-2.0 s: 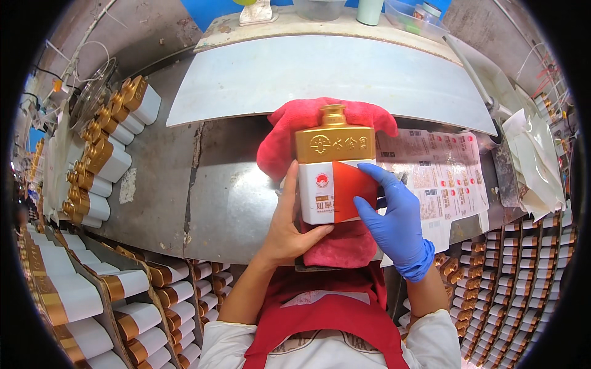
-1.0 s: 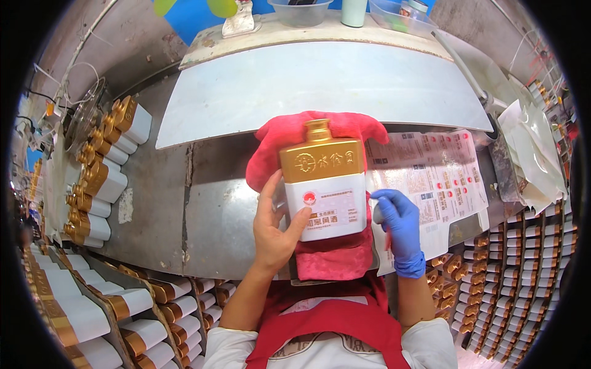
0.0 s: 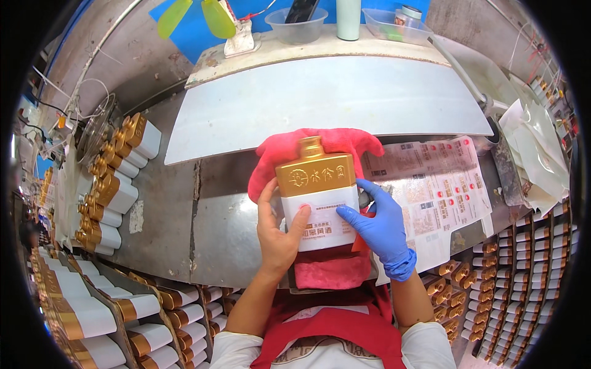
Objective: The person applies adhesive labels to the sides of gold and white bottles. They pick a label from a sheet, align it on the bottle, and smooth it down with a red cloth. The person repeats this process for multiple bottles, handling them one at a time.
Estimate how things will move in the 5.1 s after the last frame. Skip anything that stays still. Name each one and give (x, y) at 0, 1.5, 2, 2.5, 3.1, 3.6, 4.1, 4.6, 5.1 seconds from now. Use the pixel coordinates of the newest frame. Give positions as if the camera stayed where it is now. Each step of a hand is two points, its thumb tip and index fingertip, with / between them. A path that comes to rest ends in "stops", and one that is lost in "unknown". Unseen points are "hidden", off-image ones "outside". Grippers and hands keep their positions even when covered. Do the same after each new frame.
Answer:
red plastic scraper: (361, 242) (319, 225) (340, 217) (293, 272) (342, 205) (351, 222) (309, 271) (357, 215) (311, 231)
left hand: (306, 209)/(278, 180) (305, 224)/(280, 179) (298, 223)/(283, 181) (265, 227)/(286, 197) (261, 234)/(271, 204) (310, 271)/(315, 258) (291, 282)/(283, 266) (315, 283)/(307, 264) (303, 285)/(292, 267)
right hand: (340, 211)/(358, 183) (319, 239)/(327, 213) (342, 226)/(341, 214) (314, 276)/(299, 266) (358, 217)/(348, 210) (367, 236)/(359, 234) (330, 281)/(316, 278) (371, 227)/(363, 221) (330, 249)/(313, 242)

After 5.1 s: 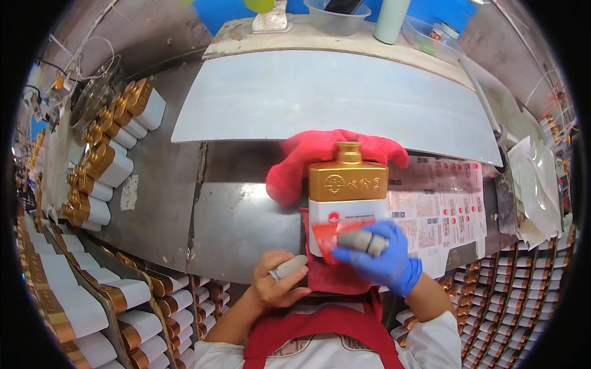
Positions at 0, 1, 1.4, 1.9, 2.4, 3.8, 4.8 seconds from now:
gold and white bottle: (348, 203) (345, 251) (485, 287) (471, 274) hidden hidden (343, 209)
red plastic scraper: (332, 237) (402, 299) (489, 325) (470, 282) hidden hidden hidden
left hand: (313, 288)/(306, 270) (300, 277)/(287, 252) (349, 275)/(349, 252) (415, 204)/(406, 175) (438, 179)/(447, 159) (104, 149)/(92, 148) (361, 166)/(329, 152)
right hand: (348, 257)/(335, 249) (389, 281)/(393, 263) (499, 298)/(497, 297) (479, 273)/(476, 279) (456, 267)/(452, 274) (475, 283)/(476, 276) (366, 239)/(382, 199)

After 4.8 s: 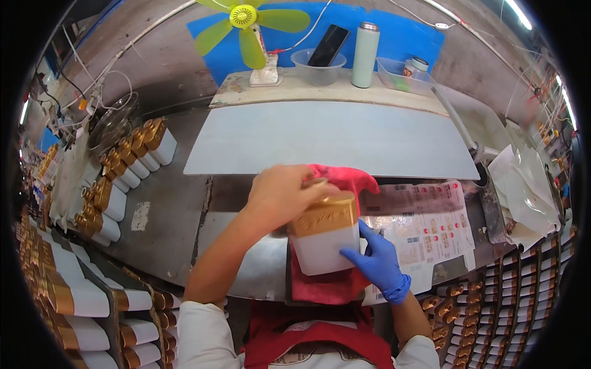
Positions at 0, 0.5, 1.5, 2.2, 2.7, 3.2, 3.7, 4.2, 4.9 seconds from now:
gold and white bottle: (324, 231) (322, 228) (308, 226) (305, 225) (310, 225) (313, 226) (315, 224) (310, 223) (316, 224)
red plastic scraper: hidden hidden (471, 277) (473, 272) (452, 264) (422, 259) (413, 287) (404, 312) (401, 327)
clear printed barcode label: hidden hidden hidden hidden hidden (393, 279) (393, 279) (401, 284) (403, 291)
left hand: (329, 189)/(308, 182) (310, 242)/(286, 203) (282, 234)/(271, 211) (278, 234)/(272, 213) (284, 235)/(276, 214) (288, 239)/(275, 216) (290, 234)/(281, 212) (285, 232)/(278, 212) (291, 231)/(285, 210)
right hand: (344, 255)/(357, 220) (338, 256)/(353, 232) (477, 251)/(476, 250) (471, 249)/(470, 250) (445, 235)/(449, 228) (407, 232)/(405, 225) (409, 301)/(401, 284) (406, 286)/(420, 278) (411, 299)/(411, 303)

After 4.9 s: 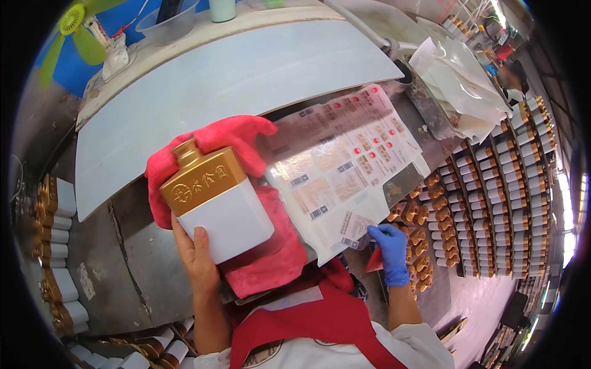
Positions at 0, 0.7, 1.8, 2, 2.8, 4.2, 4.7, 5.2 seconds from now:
red plastic scraper: (375, 260) (306, 269) hidden hidden hidden (292, 239) (295, 245) (318, 239)
clear printed barcode label: (356, 231) (221, 271) (217, 227) (220, 228) (226, 215) (218, 231) (227, 227) (228, 224)
left hand: (193, 227)/(179, 204) (242, 274)/(219, 248) (230, 234)/(176, 208) (231, 238)/(181, 207) (232, 226)/(215, 192) (216, 231)/(171, 204) (204, 229)/(162, 203) (225, 246)/(195, 217)
right hand: (371, 229)/(373, 231) (265, 237)/(269, 231) (255, 227)/(262, 173) (251, 232)/(261, 180) (241, 229)/(252, 187) (253, 209)/(255, 187) (255, 216)/(258, 181) (296, 188)/(284, 179)

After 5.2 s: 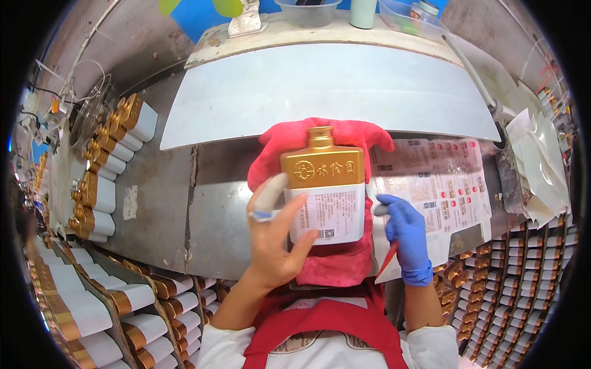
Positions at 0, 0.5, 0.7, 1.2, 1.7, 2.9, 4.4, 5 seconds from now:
red plastic scraper: (388, 258) (351, 274) (344, 271) (350, 266) (365, 260) (454, 298) (520, 169) (505, 170)
clear printed barcode label: (330, 214) (326, 215) (326, 215) (329, 214) (331, 218) (424, 271) hidden hidden
left hand: (314, 232)/(304, 196) (319, 250)/(302, 217) (320, 249)/(307, 220) (322, 239)/(322, 234) (323, 249)/(325, 245) (350, 272)/(355, 251) (253, 210)/(251, 196) (238, 190)/(238, 181)
right hand: (390, 207)/(380, 194) (349, 273)/(364, 249) (340, 267)/(359, 245) (354, 258)/(364, 242) (350, 226)/(355, 224) (453, 269)/(455, 262) (518, 143)/(518, 142) (498, 153)/(497, 146)

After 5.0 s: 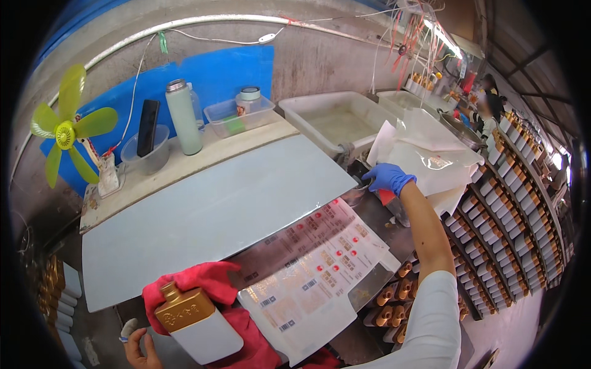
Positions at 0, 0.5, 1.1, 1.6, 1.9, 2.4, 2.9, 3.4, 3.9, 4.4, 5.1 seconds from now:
red plastic scraper: (386, 196) (408, 191) (348, 278) (263, 357) (256, 349) (257, 354) (255, 354) (259, 352) (263, 350) (253, 341) (259, 349)
clear printed barcode label: hidden (380, 188) (222, 321) (212, 334) (215, 333) (220, 331) (221, 330) (220, 332) stops
left hand: (147, 335)/(144, 329) (153, 339)/(145, 328) (178, 346)/(167, 323) (206, 334)/(165, 307) (207, 342)/(170, 314) (212, 325)/(185, 300) (210, 329)/(177, 304) (198, 342)/(172, 317) (211, 345)/(190, 321) (217, 338)/(167, 312) (213, 346)/(172, 317)
right hand: (370, 187)/(367, 180) (385, 180)/(385, 183) (236, 340)/(223, 330) (236, 339)/(235, 310) (229, 336)/(233, 296) (230, 340)/(234, 300) (228, 339)/(233, 302) (238, 340)/(238, 307) (234, 334)/(237, 302) (225, 327)/(229, 295) (231, 340)/(232, 305)

